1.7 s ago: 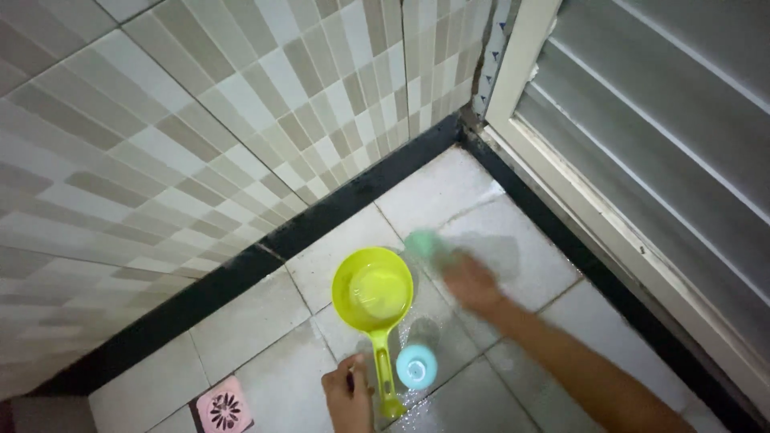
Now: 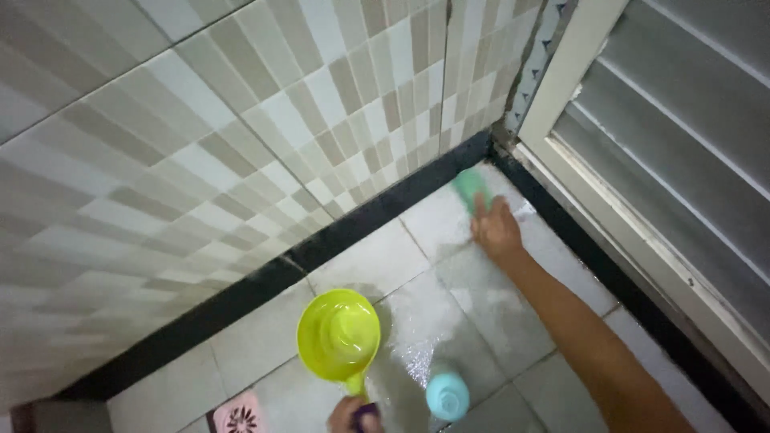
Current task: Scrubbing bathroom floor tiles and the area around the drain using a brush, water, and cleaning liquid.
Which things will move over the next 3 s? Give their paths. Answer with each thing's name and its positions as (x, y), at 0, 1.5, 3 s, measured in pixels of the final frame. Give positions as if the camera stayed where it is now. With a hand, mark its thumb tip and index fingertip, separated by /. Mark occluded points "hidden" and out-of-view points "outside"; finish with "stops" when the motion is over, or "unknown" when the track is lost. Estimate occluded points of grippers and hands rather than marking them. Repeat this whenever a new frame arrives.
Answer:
green scrub brush: (474, 195) (449, 254) (460, 219)
light blue cleaning liquid bottle: (446, 395) (442, 383) (634, 307)
purple bottle cap: (365, 416) (452, 360) (677, 304)
left hand: (376, 415)/(369, 401) (463, 408)/(444, 365) (389, 336)/(373, 306)
right hand: (469, 228)/(475, 203) (454, 405)/(439, 373) (472, 238)/(463, 228)

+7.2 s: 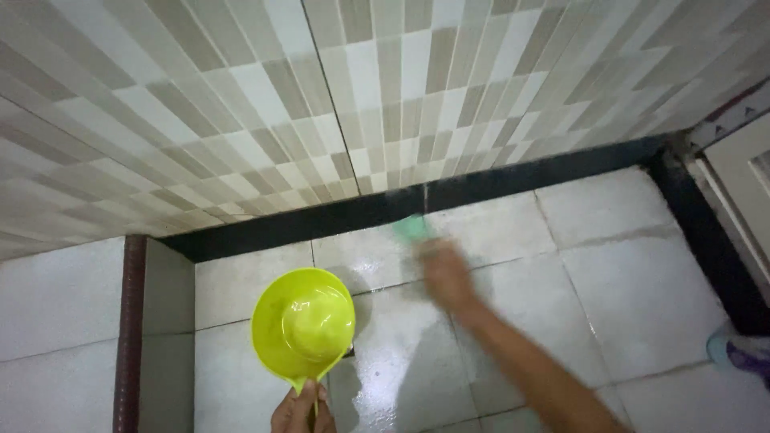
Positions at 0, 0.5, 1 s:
green scrub brush: (417, 233) (428, 239) (399, 259)
yellow-green plastic water dipper: (303, 331) (282, 341) (287, 337)
left hand: (314, 379)/(325, 403) (295, 388)/(307, 406) (322, 402)/(319, 400)
right hand: (424, 250)/(417, 254) (434, 260)/(435, 259) (405, 262)/(407, 286)

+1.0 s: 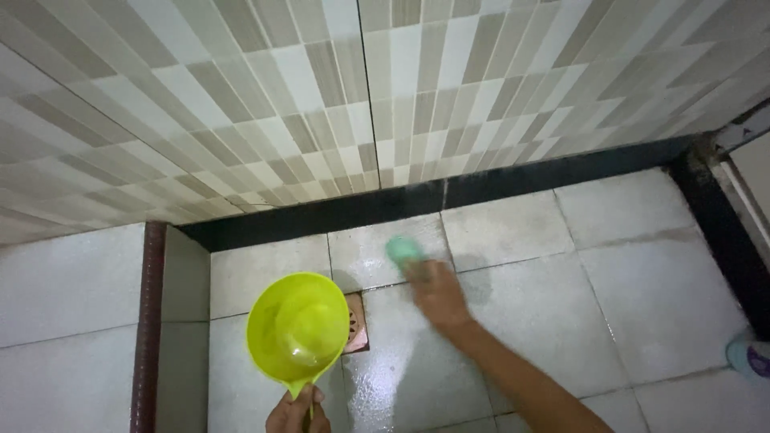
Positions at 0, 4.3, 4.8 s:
green scrub brush: (408, 256) (568, 198) (533, 213)
right hand: (414, 259)/(416, 283) (543, 220)/(554, 208) (509, 234)/(520, 218)

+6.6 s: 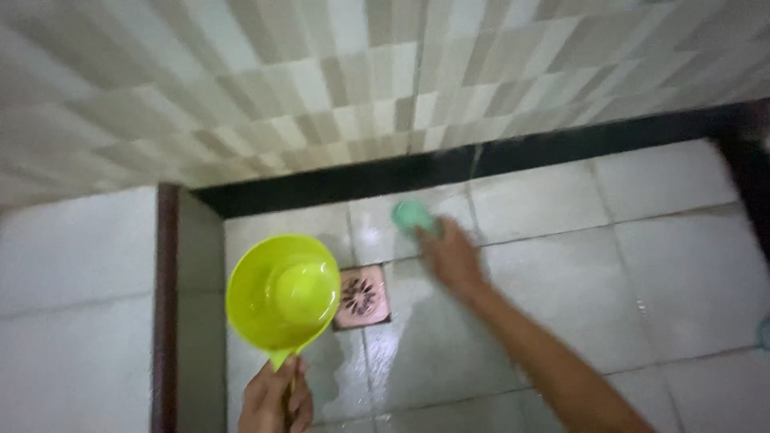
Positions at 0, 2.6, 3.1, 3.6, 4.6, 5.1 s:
green scrub brush: (416, 221) (623, 196) (548, 188) (472, 205) (354, 217) (416, 211)
yellow-green plastic water dipper: (283, 302) (303, 330) (272, 338) (245, 345) (243, 380) (243, 392)
left hand: (292, 354)/(307, 373) (324, 402)/(331, 405) unknown
right hand: (417, 226)/(424, 230) (600, 211)/(609, 201) (532, 208)/(540, 197) (459, 235)/(461, 213) (352, 230)/(357, 231) (408, 228)/(418, 220)

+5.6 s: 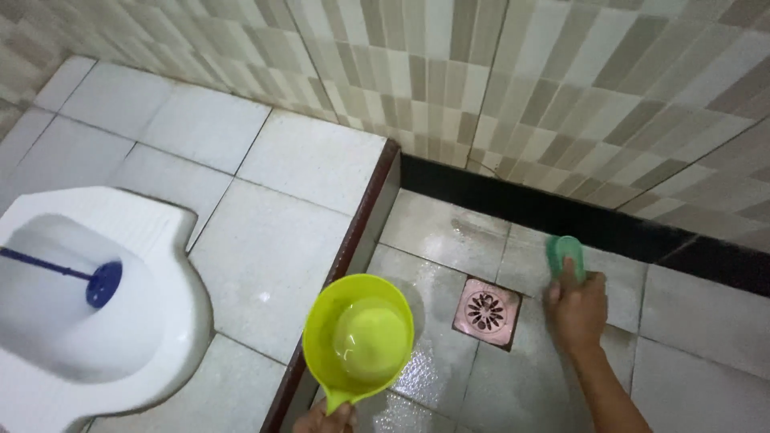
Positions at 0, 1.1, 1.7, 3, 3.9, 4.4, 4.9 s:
green scrub brush: (567, 261) (374, 313) (384, 271) (379, 301) (334, 425) (342, 415) (377, 310)
yellow-green plastic water dipper: (357, 343) (236, 297) stops
left hand: (341, 401)/(346, 401) (231, 357)/(225, 362) (316, 371)/(318, 354) outside/(290, 428) (260, 284)/(258, 295) (280, 262)/(283, 269) (272, 291)/(276, 286)
right hand: (540, 279)/(552, 254) (382, 319)/(377, 307) (379, 271)/(404, 259) (377, 344)/(372, 328) (332, 430)/outside (348, 398)/(364, 385) (391, 333)/(374, 312)

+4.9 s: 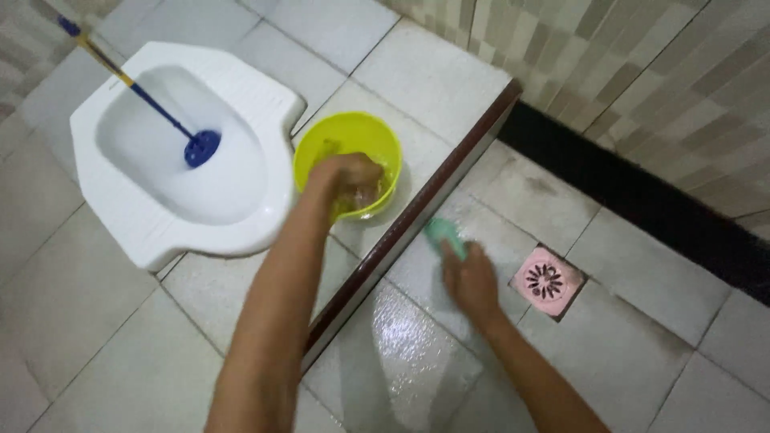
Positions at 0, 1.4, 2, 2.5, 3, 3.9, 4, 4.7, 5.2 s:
green scrub brush: (446, 239) (419, 287) (536, 186) (587, 210) (500, 157) (508, 161) (543, 183) (617, 235) (502, 157)
left hand: (369, 184)/(368, 184) (400, 185)/(387, 202) (396, 189)/(380, 214) (390, 193)/(383, 204) (392, 191)/(382, 206) (378, 198)/(372, 200) (375, 196)/(371, 201) (381, 192)/(371, 209) (379, 200)/(371, 203)
right hand: (453, 264)/(444, 240) (428, 275)/(449, 268) (520, 204)/(534, 179) (565, 225)/(582, 202) (486, 183)/(495, 160) (499, 182)/(510, 158) (535, 202)/(547, 177) (596, 255)/(603, 248) (494, 175)/(504, 151)

